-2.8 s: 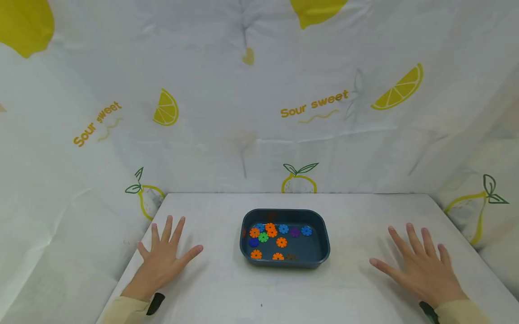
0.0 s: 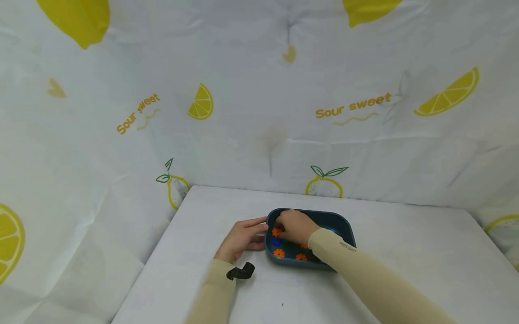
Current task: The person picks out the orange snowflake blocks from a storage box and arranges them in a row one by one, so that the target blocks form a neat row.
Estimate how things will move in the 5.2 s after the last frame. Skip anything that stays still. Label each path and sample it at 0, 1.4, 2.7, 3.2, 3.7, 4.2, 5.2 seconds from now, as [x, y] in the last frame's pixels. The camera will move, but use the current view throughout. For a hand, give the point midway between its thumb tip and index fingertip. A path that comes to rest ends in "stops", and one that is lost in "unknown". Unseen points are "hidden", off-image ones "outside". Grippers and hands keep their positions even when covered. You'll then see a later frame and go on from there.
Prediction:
orange snowflake block: [277, 231] [374, 239] [373, 246] stops
right hand: [282, 234] [382, 244] [380, 248] [375, 234] [313, 221] [308, 245] [307, 247]

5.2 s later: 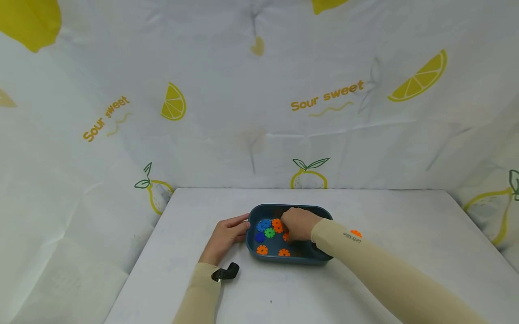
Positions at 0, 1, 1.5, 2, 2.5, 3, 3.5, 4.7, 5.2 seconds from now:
orange snowflake block: [286, 238] [287, 237] [286, 220] [304, 215] [335, 218] [365, 224] [371, 230] [369, 234] [369, 235]
right hand: [292, 241] [294, 239] [291, 224] [311, 217] [342, 220] [371, 227] [378, 233] stops

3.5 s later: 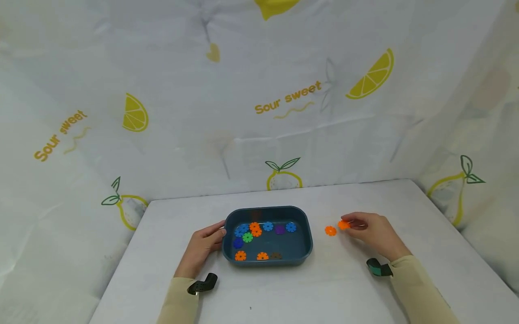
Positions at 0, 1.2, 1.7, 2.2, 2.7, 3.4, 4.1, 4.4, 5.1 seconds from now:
right hand: [350, 227] [349, 231] [349, 231] [349, 230] [348, 230] [291, 209] [252, 231] [255, 232] [260, 231]

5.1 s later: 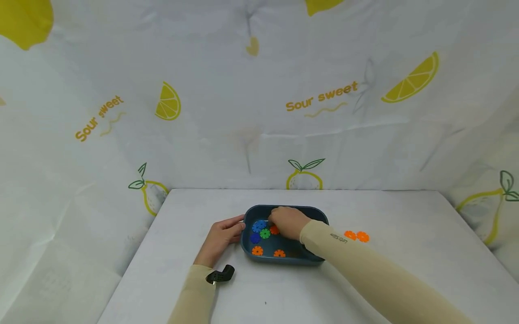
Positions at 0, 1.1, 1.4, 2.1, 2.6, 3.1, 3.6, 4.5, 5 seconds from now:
orange snowflake block: hidden [326, 220] [352, 223] [377, 230] [377, 235] stops
right hand: [279, 229] [331, 222] [357, 224] [381, 234] stops

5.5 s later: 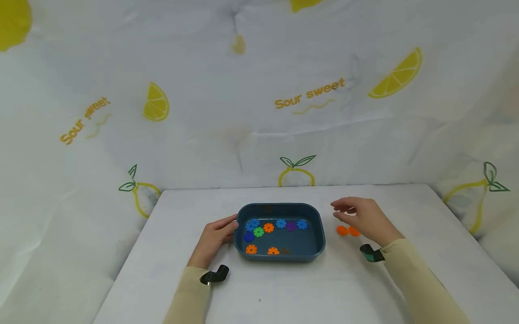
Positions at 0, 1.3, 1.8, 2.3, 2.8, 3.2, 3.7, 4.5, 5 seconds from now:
orange snowflake block: [268, 228] [266, 227] [266, 229] [264, 229] [265, 222] [282, 219] [321, 218] [369, 219] [380, 224]
right hand: [340, 212] [272, 230] [273, 234] [270, 235] [268, 225] [286, 222] [325, 221] [376, 221] [385, 228]

